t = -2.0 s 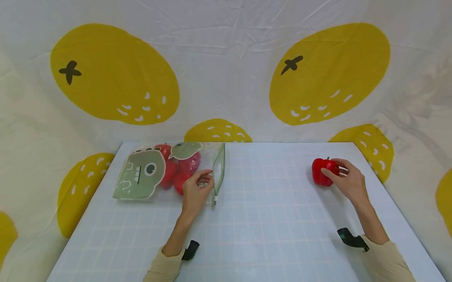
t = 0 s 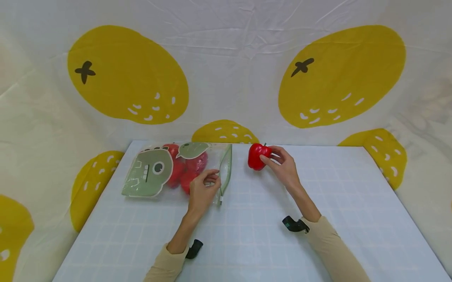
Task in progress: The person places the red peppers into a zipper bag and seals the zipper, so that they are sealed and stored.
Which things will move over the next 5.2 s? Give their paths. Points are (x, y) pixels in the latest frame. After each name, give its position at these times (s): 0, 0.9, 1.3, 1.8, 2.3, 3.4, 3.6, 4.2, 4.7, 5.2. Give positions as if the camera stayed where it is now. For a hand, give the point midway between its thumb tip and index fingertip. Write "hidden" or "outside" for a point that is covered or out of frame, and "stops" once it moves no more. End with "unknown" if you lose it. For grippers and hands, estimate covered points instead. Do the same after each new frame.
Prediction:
red bell pepper: (259, 157) (231, 164) (223, 163) (215, 161) (211, 161) (206, 164) stops
left hand: (218, 177) (219, 176) (219, 176) (220, 176) (221, 175) (220, 176) (221, 176) (223, 180) (221, 186) (215, 199)
right hand: (266, 152) (234, 159) (227, 159) (221, 159) (218, 160) (222, 161) (224, 161) (235, 166) (241, 172) (243, 185)

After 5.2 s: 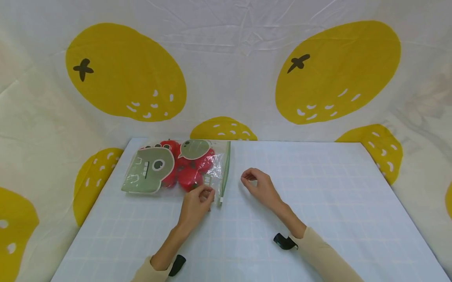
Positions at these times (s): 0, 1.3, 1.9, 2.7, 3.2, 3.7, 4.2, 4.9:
left hand: (214, 194) (221, 208) stops
right hand: (241, 181) (225, 199) (220, 201) (220, 200) (221, 194) (222, 186) (223, 177) (222, 167)

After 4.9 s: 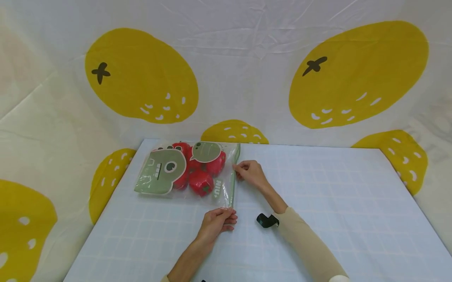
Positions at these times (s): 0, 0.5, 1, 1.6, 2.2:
right hand: (233, 170) (234, 163) (235, 155) (237, 147) (238, 146)

